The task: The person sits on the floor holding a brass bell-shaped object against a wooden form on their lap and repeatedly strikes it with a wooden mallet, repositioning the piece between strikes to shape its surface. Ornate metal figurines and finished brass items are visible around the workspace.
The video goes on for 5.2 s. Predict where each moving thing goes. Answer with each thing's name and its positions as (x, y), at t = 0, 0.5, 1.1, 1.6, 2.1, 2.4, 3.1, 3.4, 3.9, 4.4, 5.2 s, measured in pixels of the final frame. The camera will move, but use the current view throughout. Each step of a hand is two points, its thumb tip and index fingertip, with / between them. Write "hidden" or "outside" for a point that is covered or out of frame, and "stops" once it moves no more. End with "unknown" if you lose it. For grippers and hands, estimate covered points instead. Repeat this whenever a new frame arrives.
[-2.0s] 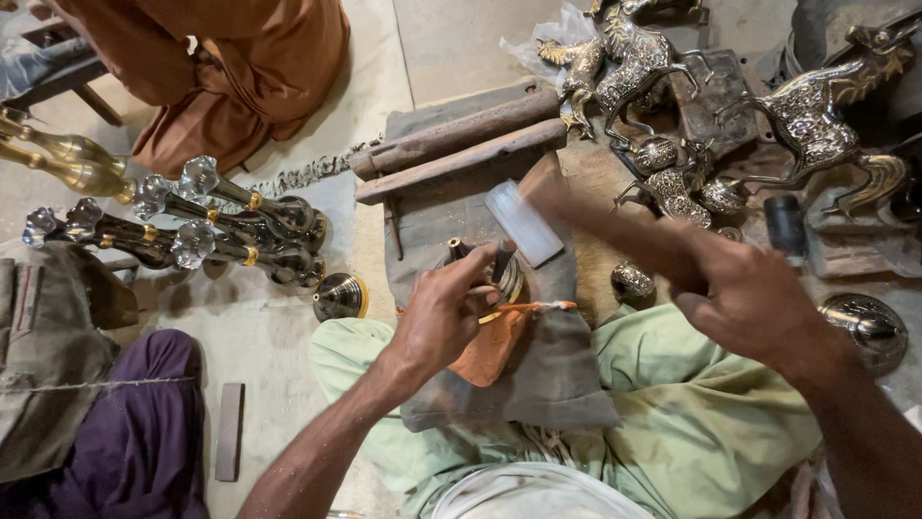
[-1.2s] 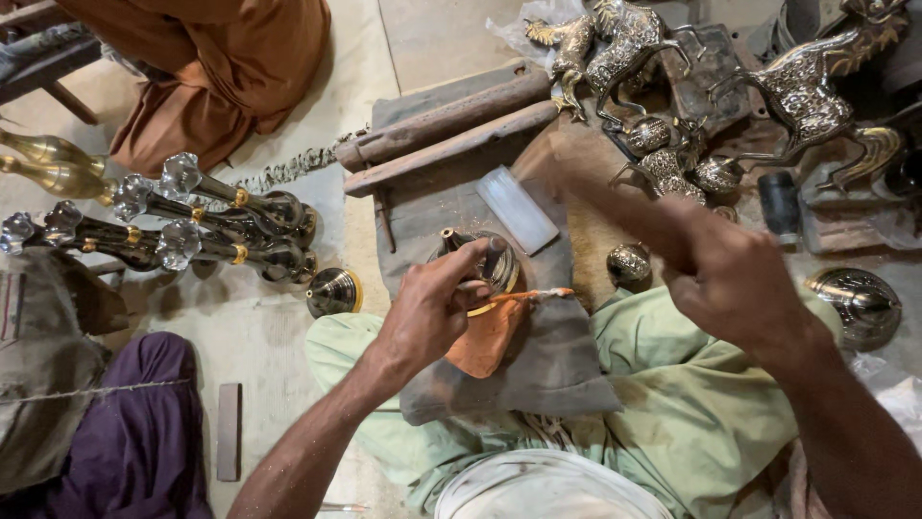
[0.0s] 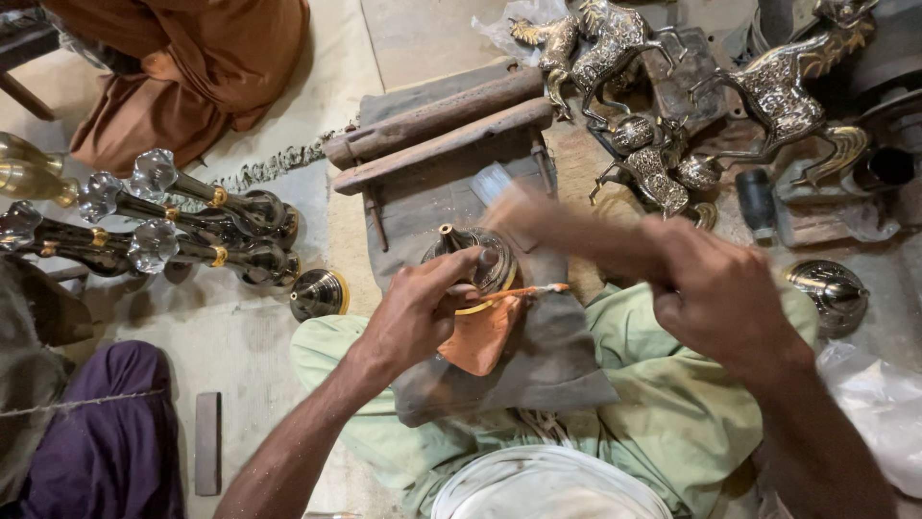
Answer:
wooden mallet stick: (588, 238) (592, 254) (609, 259) (605, 274) (627, 275) (634, 265) (649, 284) (668, 278) (638, 295) (718, 273) (657, 259)
small metal chisel: (481, 270) (481, 274) (485, 274) (489, 279) (500, 276) (502, 278) (507, 278) (511, 279) (511, 281) stops
left hand: (443, 303)/(489, 252) (444, 306)/(485, 259) (450, 305)/(492, 263) (456, 307)/(498, 270) (459, 303)/(509, 263) (460, 303)/(511, 265) (461, 302)/(514, 263) (455, 306)/(511, 265) (456, 303)/(513, 266) (469, 304)/(510, 271) (465, 301)/(501, 274)
right hand: (659, 272)/(646, 220) (652, 276)/(629, 221) (644, 288)/(634, 222) (686, 300)/(643, 237) (669, 312)/(650, 236) (695, 315)/(668, 232) (689, 331)/(688, 260) (684, 333)/(702, 264) (673, 345)/(688, 270) (692, 329)/(735, 253) (683, 310)/(689, 226)

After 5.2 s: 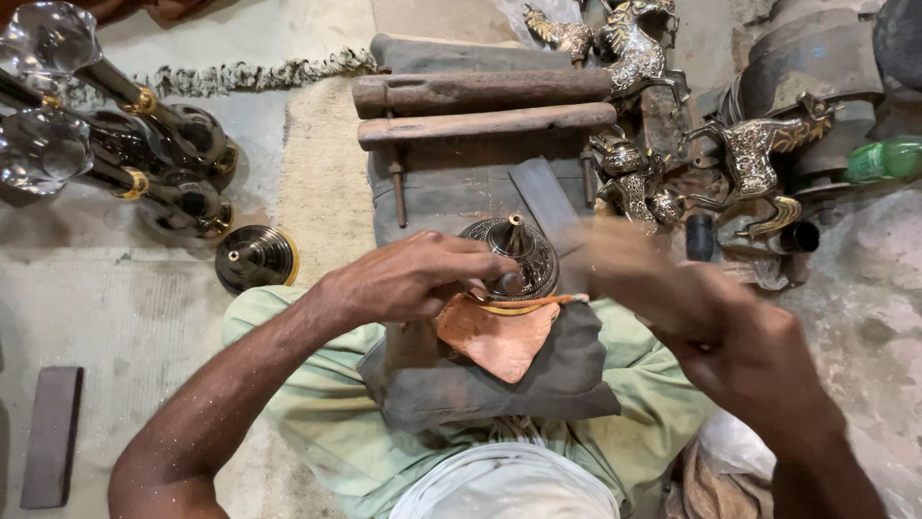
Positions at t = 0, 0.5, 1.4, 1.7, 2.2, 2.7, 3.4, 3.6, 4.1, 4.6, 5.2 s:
wooden mallet stick: (651, 283) (588, 293) (624, 281) (604, 279) (603, 264) (608, 249) (597, 234) (582, 251) (547, 235) (543, 248) (613, 224)
small metal chisel: (506, 283) (500, 276) (489, 266) (479, 261) (473, 251) (476, 248) (399, 184) (435, 166) (423, 172) (443, 220) (500, 255)
left hand: (455, 294)/(507, 272) (450, 289)/(482, 270) (448, 288)/(493, 256) (453, 284)/(486, 256) (447, 272)/(487, 255) (445, 263)/(491, 241) (421, 219)/(422, 195) (442, 190)/(455, 190) (454, 235)/(424, 178) (455, 269)/(453, 224) (445, 292)/(500, 238)
right hand: (663, 331)/(692, 259) (670, 323)/(657, 259) (665, 332)/(686, 254) (678, 333)/(670, 244) (674, 332)/(667, 236) (673, 314)/(688, 217) (612, 323)/(632, 268) (553, 328)/(563, 286) (522, 312)/(525, 271) (554, 340)/(559, 288) (639, 309)/(644, 241)

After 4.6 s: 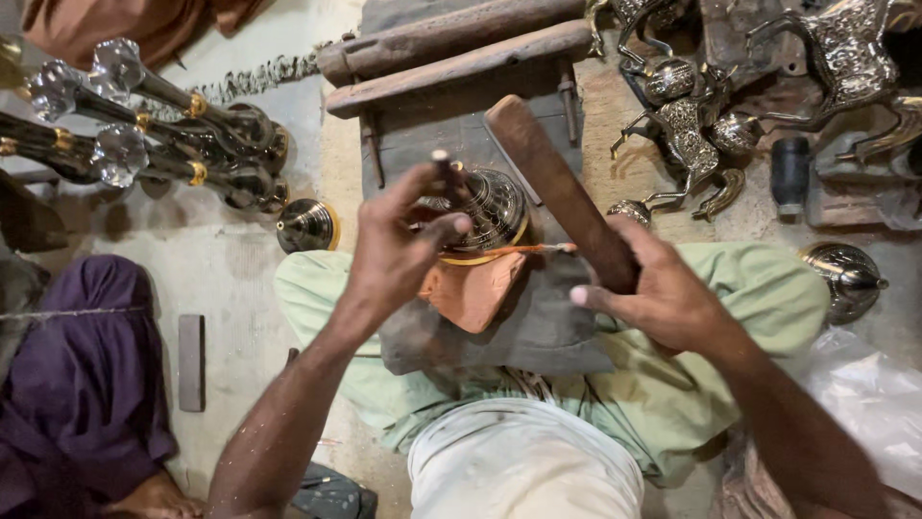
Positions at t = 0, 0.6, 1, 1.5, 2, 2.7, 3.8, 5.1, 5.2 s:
wooden mallet stick: (565, 198) (648, 162) (634, 178) (651, 181) (683, 168) (711, 167) (666, 220) (713, 228) (734, 233)
small metal chisel: (445, 177) (503, 207) (502, 203) (503, 204) (508, 208) (520, 208) (534, 212) (548, 225) (548, 225)
left hand: (460, 225)/(456, 180) (452, 248)/(498, 190) (449, 249)/(495, 189) (455, 243)/(500, 187) (460, 255)/(503, 194) (473, 250)/(515, 196) (490, 242)/(540, 201) (496, 258)/(545, 211) (504, 253)/(547, 213)
right hand: (575, 295)/(587, 240) (683, 260)/(688, 180) (706, 262)/(698, 180) (693, 243)/(713, 168) (709, 243)/(718, 173) (700, 229)/(729, 171) (715, 269)/(741, 185) (736, 292)/(756, 220) (729, 296)/(791, 211)

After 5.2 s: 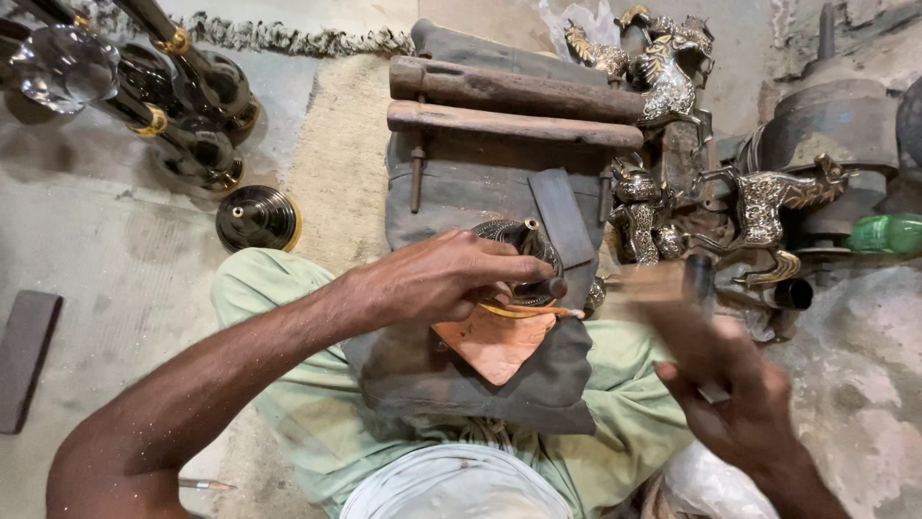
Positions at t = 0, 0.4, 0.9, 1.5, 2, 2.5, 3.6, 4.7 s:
wooden mallet stick: (680, 324) (703, 332) (639, 324) (646, 330) (705, 333) (659, 316) (661, 300) (648, 293)
small metal chisel: (547, 285) (551, 287) (544, 281) (538, 287) (535, 284) (534, 281) (528, 267) (502, 233)
left hand: (496, 301)/(551, 276) (493, 302)/(554, 276) (487, 298)/(541, 280) (484, 298)/(542, 282) (479, 294)/(540, 274) (483, 296)/(541, 272) (480, 291)/(533, 269) (481, 252)/(514, 241)
right hand: (661, 373)/(734, 319) (668, 374)/(725, 315) (672, 370)/(705, 318) (692, 380)/(719, 323) (686, 376)/(705, 324) (691, 367)/(724, 301) (720, 367)/(745, 288) (727, 367)/(735, 282)

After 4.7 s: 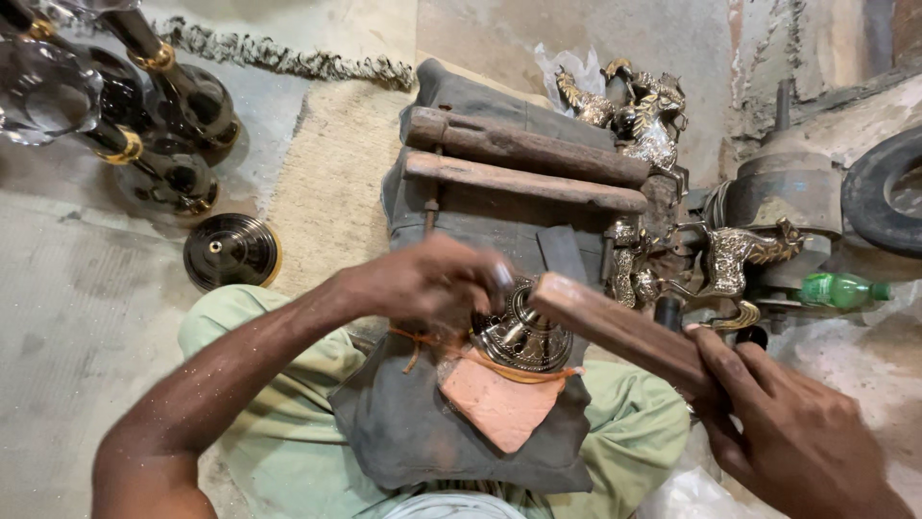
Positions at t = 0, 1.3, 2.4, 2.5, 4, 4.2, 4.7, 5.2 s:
wooden mallet stick: (628, 336) (541, 290) (571, 262) (587, 251) (578, 292) (590, 301) (627, 301) (599, 308)
small metal chisel: (498, 278) (453, 241) (500, 280) (499, 279) (510, 302) (512, 300) (524, 302) (528, 314)
engraved brass bell-shaped piece: (523, 327) (503, 308) (525, 321) stops
left hand: (476, 295)/(512, 288) (458, 275)/(458, 248) (455, 303)/(510, 258) (453, 306)/(509, 261) (477, 325)/(527, 290) (470, 324)/(524, 289) (483, 329)/(529, 293) (489, 337)/(547, 304)
right hand: (701, 411)/(710, 331) (516, 341)/(526, 301) (610, 330)/(615, 266) (610, 329)/(620, 265) (624, 338)/(639, 282) (631, 342)/(648, 288) (636, 344)/(655, 296) (635, 341)/(658, 300)

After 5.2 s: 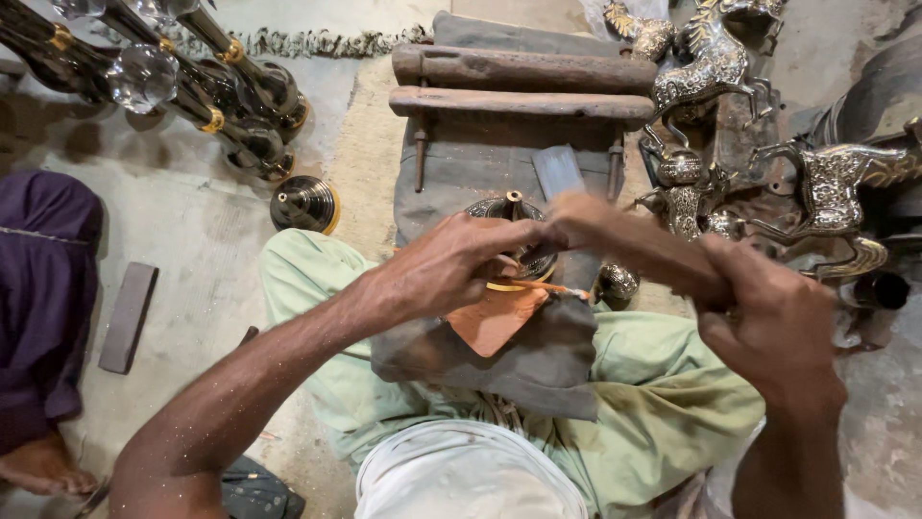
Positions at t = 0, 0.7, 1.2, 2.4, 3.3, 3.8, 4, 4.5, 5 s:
wooden mallet stick: (644, 249) (730, 261) (675, 276) (695, 308) (769, 338) (857, 337) outside (725, 340) (731, 326)
small metal chisel: (540, 247) (555, 252) (559, 261) (565, 266) (566, 277) (571, 279) (565, 275) stops
left hand: (504, 270)/(557, 234) (511, 272)/(558, 240) (516, 279)/(561, 248) (529, 294)/(586, 258) (523, 306)/(573, 273) (518, 293)/(572, 272) (516, 294)/(573, 269) (520, 298)/(566, 273) (519, 286)/(569, 260)
right hand: (688, 286)/(715, 237) (713, 291)/(744, 254) (730, 319)/(748, 272) (720, 361)/(770, 303) (745, 379)/(787, 337) (753, 373)/(806, 341) (778, 379)/(840, 340) (775, 388)/(814, 379) (777, 377)/(828, 336)

